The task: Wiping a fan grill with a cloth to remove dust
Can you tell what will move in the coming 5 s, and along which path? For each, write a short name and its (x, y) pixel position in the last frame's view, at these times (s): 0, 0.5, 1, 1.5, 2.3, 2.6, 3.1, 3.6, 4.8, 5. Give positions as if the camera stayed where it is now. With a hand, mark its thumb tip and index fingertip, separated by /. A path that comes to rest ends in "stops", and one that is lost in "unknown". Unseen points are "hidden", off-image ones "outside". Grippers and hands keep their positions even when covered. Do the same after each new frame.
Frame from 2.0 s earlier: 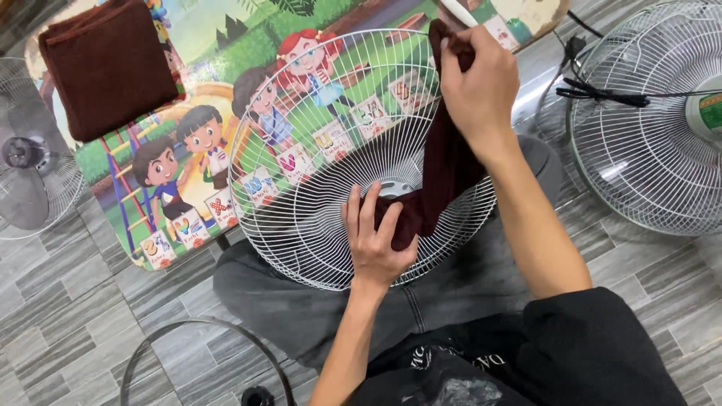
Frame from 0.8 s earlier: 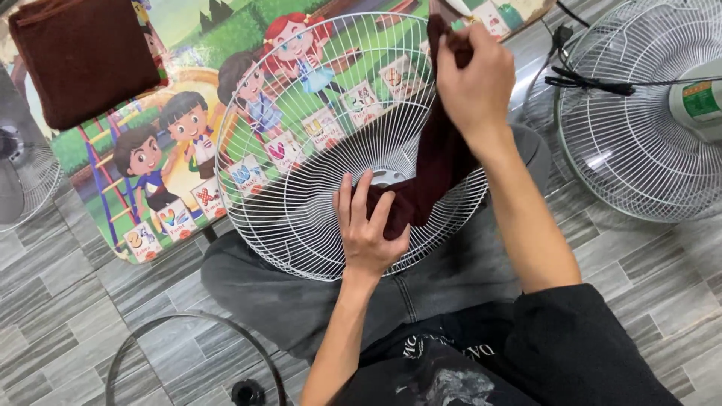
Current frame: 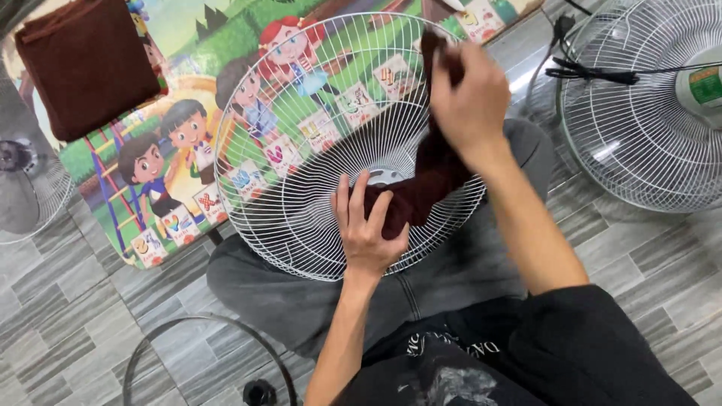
dark maroon wiping cloth: (435, 164) (437, 155) (438, 154) (437, 162) (439, 157) (443, 157) (443, 151) (439, 163) (446, 157) (419, 189)
right hand: (437, 70)/(444, 67) (440, 54)/(446, 54) (442, 51)/(450, 56) (443, 73)/(447, 71) (444, 58)/(451, 60) (445, 58)/(451, 63) (454, 50)/(459, 53) (449, 69)/(453, 72) (462, 58)/(467, 62) (438, 112)/(443, 106)

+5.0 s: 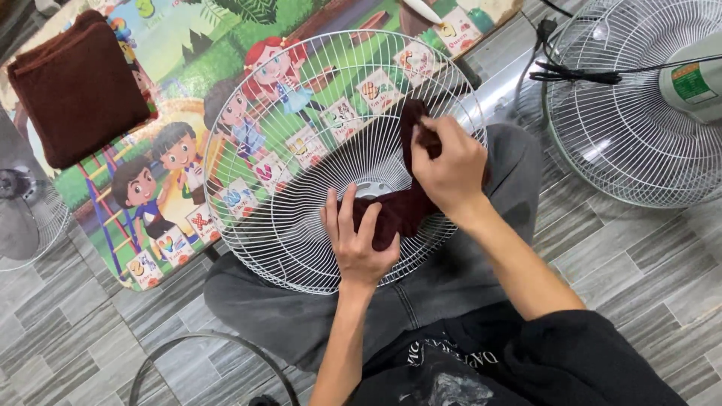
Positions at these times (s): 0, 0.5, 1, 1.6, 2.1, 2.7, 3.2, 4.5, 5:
white wire fan grill: (345, 162) (345, 163) (342, 162) (343, 164) (340, 158) (339, 159) (338, 162) (354, 164) (368, 159)
dark maroon wiping cloth: (411, 198) (417, 199) (433, 181) (430, 188) (416, 197) (440, 175) (429, 194) (382, 206) (391, 192)
left hand: (394, 227)/(381, 204) (392, 226)/(381, 204) (389, 224)/(379, 204) (390, 222)/(379, 202) (392, 224)/(379, 201) (392, 224)/(381, 202) (392, 222)/(379, 200) (413, 221)/(396, 203) (423, 230)/(410, 203)
right hand: (425, 122)/(429, 116) (428, 118)/(432, 114) (436, 88)/(440, 90) (439, 100)/(442, 102) (434, 126)/(432, 117) (456, 79)/(460, 85) (445, 114)/(449, 118) (275, 135)/(266, 126) (290, 123)/(291, 116)

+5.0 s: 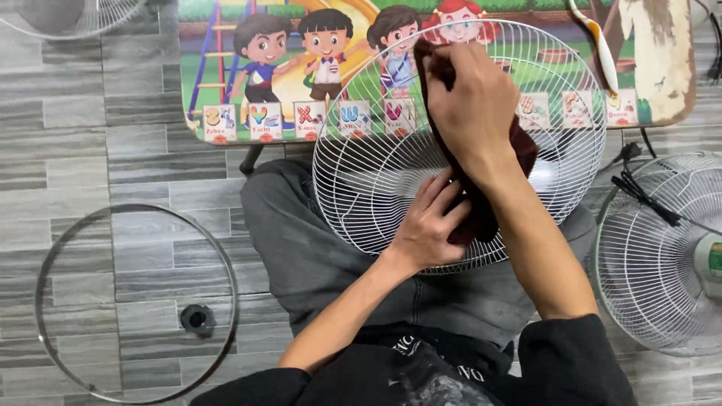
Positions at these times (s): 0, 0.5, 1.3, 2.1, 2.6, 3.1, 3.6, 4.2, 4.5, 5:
white wire fan grill: (459, 147) (461, 140) (464, 136) (460, 139) (465, 134) (462, 132) (460, 129) (459, 133) (457, 131) (454, 129)
dark maroon wiping cloth: (472, 186) (425, 105) (328, 37) (340, 75) (338, 78) (329, 76) (328, 78) (328, 93) (328, 92) (313, 88)
left hand: (462, 235)/(469, 206) (294, 127)/(281, 102) (303, 43)/outside (429, 77)/(437, 64) (430, 81)/(442, 62) (426, 55)/(434, 41) (432, 59)/(435, 48) (419, 85)/(424, 69) (415, 88)/(418, 78) (395, 68)/(395, 56)
right hand: (435, 70)/(443, 64) (533, 80)/(543, 67) (499, 20)/(496, 11) (502, 16)/(507, 6) (506, 14)/(512, 6) (502, 16)/(510, 7) (503, 13)/(509, 8) (499, 16)/(504, 13) stops

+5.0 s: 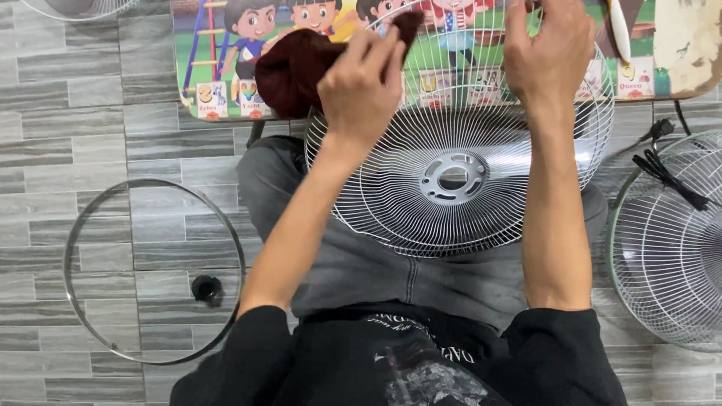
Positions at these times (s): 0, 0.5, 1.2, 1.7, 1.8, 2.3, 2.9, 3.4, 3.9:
dark maroon wiping cloth: (310, 70) (318, 81) (315, 80) (298, 64) (314, 79) (289, 72) (296, 70) (307, 81) (289, 67)
left hand: (399, 54)/(399, 41) (401, 99)/(406, 94) (394, 89)/(398, 92) (378, 69)/(380, 75) (392, 94)/(394, 99) (370, 67)/(370, 72) (382, 78)/(384, 74) (382, 99)/(383, 107) (361, 77)/(360, 81)

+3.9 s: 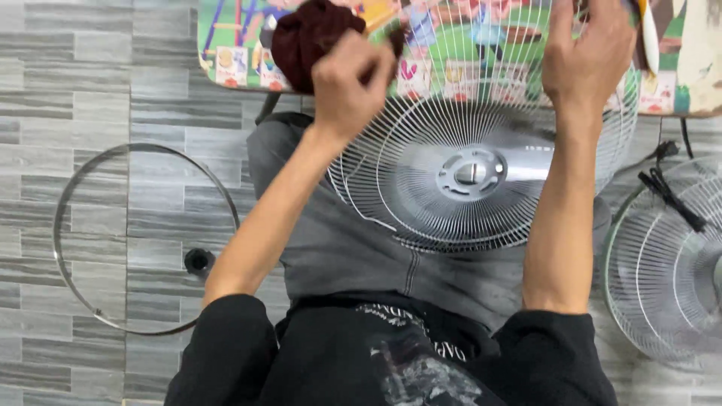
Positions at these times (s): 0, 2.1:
dark maroon wiping cloth: (319, 39) (319, 59)
left hand: (392, 59)/(390, 63) (363, 88)/(364, 92)
right hand: (568, 2)/(571, 4) (570, 10)/(581, 29)

